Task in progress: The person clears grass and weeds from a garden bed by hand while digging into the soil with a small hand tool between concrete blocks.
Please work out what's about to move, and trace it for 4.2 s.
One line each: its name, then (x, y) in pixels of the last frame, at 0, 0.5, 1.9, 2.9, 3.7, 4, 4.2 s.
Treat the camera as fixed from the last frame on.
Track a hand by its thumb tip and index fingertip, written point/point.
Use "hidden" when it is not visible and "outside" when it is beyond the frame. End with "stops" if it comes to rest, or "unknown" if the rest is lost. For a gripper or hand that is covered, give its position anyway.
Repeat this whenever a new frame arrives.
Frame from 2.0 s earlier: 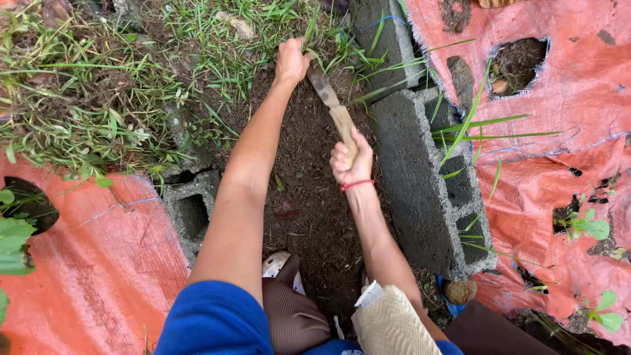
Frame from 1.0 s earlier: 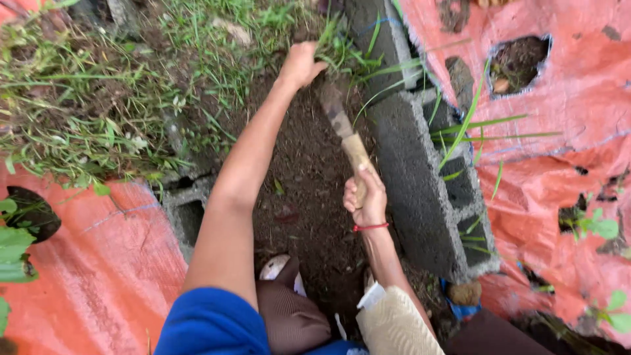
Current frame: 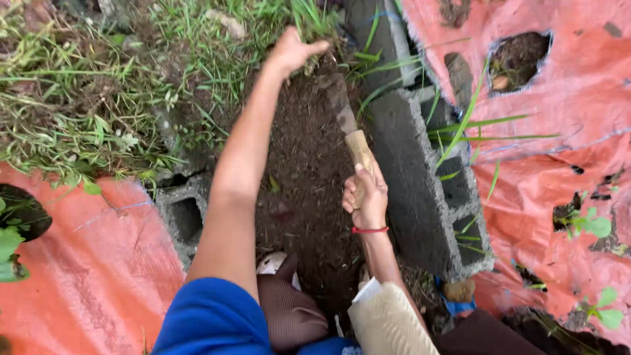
wooden-handled garden knife: (355, 136) (350, 122) (340, 106) (343, 123) (345, 80) (329, 69) (348, 128)
clump of green grass: (310, 22) (318, 24) (301, 15) (291, 2) (310, 6) (301, 7) hidden
left hand: (323, 49)/(316, 41) (316, 50)/(305, 23) (301, 31)/(294, 26) (291, 19)/(280, 12) (308, 23)/(301, 13) (307, 14)/(300, 9) unknown
right hand: (359, 166)/(360, 153) (364, 152)/(353, 142) (356, 121)/(344, 115) (342, 150)/(353, 127) (349, 101)/(352, 84) (329, 107)/(344, 80) (344, 165)/(359, 143)

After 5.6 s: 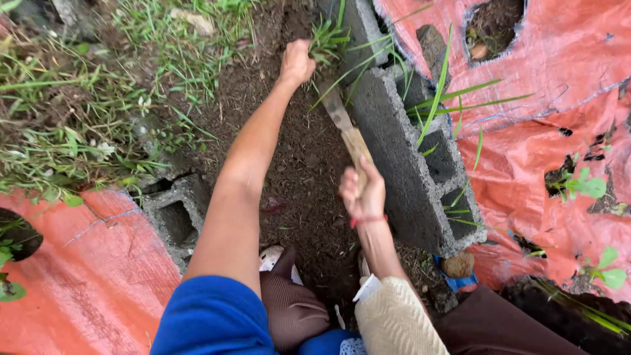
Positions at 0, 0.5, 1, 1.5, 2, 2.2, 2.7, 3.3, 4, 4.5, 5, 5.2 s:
wooden-handled garden knife: (350, 133) (337, 152) (351, 142) (341, 119) (326, 158) (330, 157) (328, 157) (354, 141) (267, 54) (228, 51) (214, 35) (220, 35)
tuft of long-bladed weeds: (325, 43) (318, 38) (331, 46) (325, 50) (269, 38) (298, 40) (341, 90) (322, 113) (245, 78) hidden hidden hidden
left hand: (314, 61)/(318, 51) (318, 57)/(316, 41) (322, 61)/(323, 48) (320, 60)/(321, 52) (278, 36)/(274, 40) (302, 48)/(292, 43) (328, 89)/(329, 89) (333, 124)/(326, 103) (265, 93)/(259, 88) (149, 14)/outside (229, 61)/(217, 29) (235, 58)/(222, 36)
right hand: (359, 153)/(350, 142) (342, 180)/(340, 176) (359, 163)/(352, 158) (347, 147)/(341, 152) (327, 190)/(331, 175) (329, 188)/(333, 172) (327, 187)/(330, 172) (360, 169)/(360, 156) (287, 83)/(283, 45) (247, 67)/(237, 40) (238, 102)/(248, 51) (298, 168)/(311, 144)

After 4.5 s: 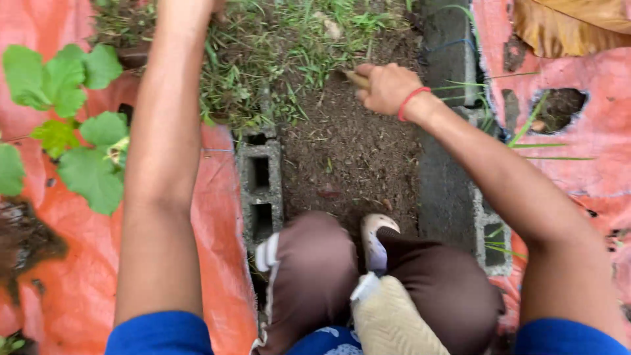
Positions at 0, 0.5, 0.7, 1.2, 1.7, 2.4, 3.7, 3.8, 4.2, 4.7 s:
wooden-handled garden knife: (351, 76) (338, 60) (343, 62) (364, 104) (347, 144) (350, 158) (315, 139) (329, 152) (352, 166) (393, 173)
left hand: (299, 26)/(300, 1) (340, 83)/(343, 57) (346, 83)/(343, 63) (365, 118)/(361, 95) (300, 124)/(287, 110) (277, 129)/(272, 119) (279, 92)/(274, 86) (282, 95)/(277, 88) (277, 142)/(278, 142) (348, 103)/(348, 99)
right hand: (362, 93)/(360, 70) (360, 115)/(377, 82) (365, 189)/(376, 175) (391, 198)/(406, 180) (355, 176)/(361, 167) (381, 177)/(369, 174) (330, 168)/(334, 147) (344, 180)/(348, 158) (367, 192)/(370, 171) (408, 199)/(411, 182)

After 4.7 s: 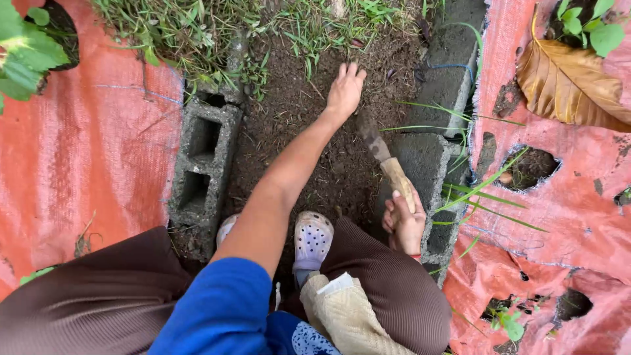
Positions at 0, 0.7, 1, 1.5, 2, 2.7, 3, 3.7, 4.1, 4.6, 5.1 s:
wooden-handled garden knife: (389, 164) (351, 142) (331, 102) (331, 101) (340, 138) (361, 135) (344, 119) (330, 117) (340, 104) (343, 112) (346, 132)
small grass tuft with roots: hidden (311, 48) (308, 43) (308, 42) (316, 38) (305, 39) (306, 46) (302, 46) (307, 46) (303, 43) (295, 54)
left hand: (360, 79)/(362, 74) (301, 61)/(301, 38) (291, 54)/(296, 38) (296, 50)/(296, 40) (322, 61)/(314, 32) (304, 28)/(308, 22) (303, 27)/(307, 23) (301, 25)/(306, 23) (303, 42)/(310, 35) (311, 41)/(305, 33) (298, 69)/(293, 61)
right hand: (397, 193)/(401, 177) (364, 169)/(367, 151) (338, 122)/(338, 114) (341, 129)/(346, 111) (358, 158)/(353, 141) (380, 152)/(367, 140) (351, 141)/(357, 122) (333, 138)/(332, 137) (345, 133)/(346, 135) (348, 131)/(348, 131) (347, 159)/(361, 150)

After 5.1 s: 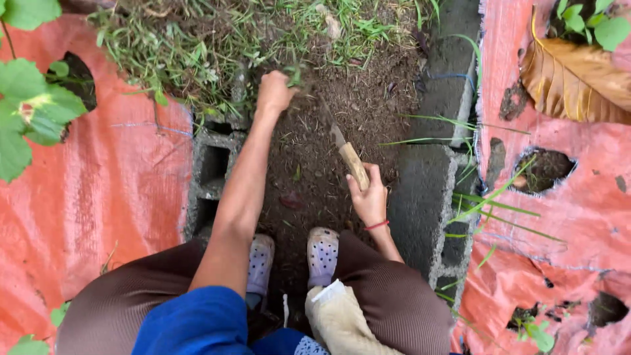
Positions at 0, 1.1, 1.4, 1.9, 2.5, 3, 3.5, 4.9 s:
wooden-handled garden knife: (346, 149) (357, 145) (358, 129) (355, 107) (350, 109) (359, 98) (364, 149) (353, 154)
left hand: (299, 91)/(294, 84) (330, 65)/(310, 74) (331, 61)/(318, 60) (328, 52)/(323, 52) (332, 52)/(325, 49) (335, 51)/(326, 49) (306, 98)/(298, 96) (297, 8)/(294, 2)
right hand: (349, 175)/(363, 166) (362, 172)/(366, 169) (371, 148)/(367, 147) (367, 123)/(363, 124) (364, 130)/(362, 126) (362, 125)/(370, 111) (365, 177)/(378, 165) (360, 181)/(363, 170)

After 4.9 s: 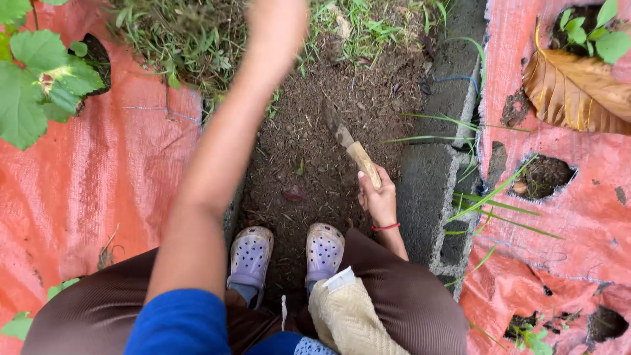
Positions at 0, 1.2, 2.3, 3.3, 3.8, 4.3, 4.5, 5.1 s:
wooden-handled garden knife: (355, 148) (357, 144) (387, 186) (354, 112) (341, 116) (307, 85) (314, 104) (330, 101)
left hand: (310, 9)/(307, 3) (294, 33)/(294, 10) (373, 109)/(379, 105) (267, 68)/(264, 66) (277, 58)/(275, 57) (269, 54)/(270, 58) (275, 46)/(278, 48) (298, 51)/(291, 38)
right hand: (361, 175)/(364, 165) (366, 172)/(372, 157) (391, 216)/(398, 198) (374, 136)/(368, 125) (359, 141)/(356, 126) (318, 101)/(314, 92) (323, 134)/(331, 113) (345, 120)/(338, 118)

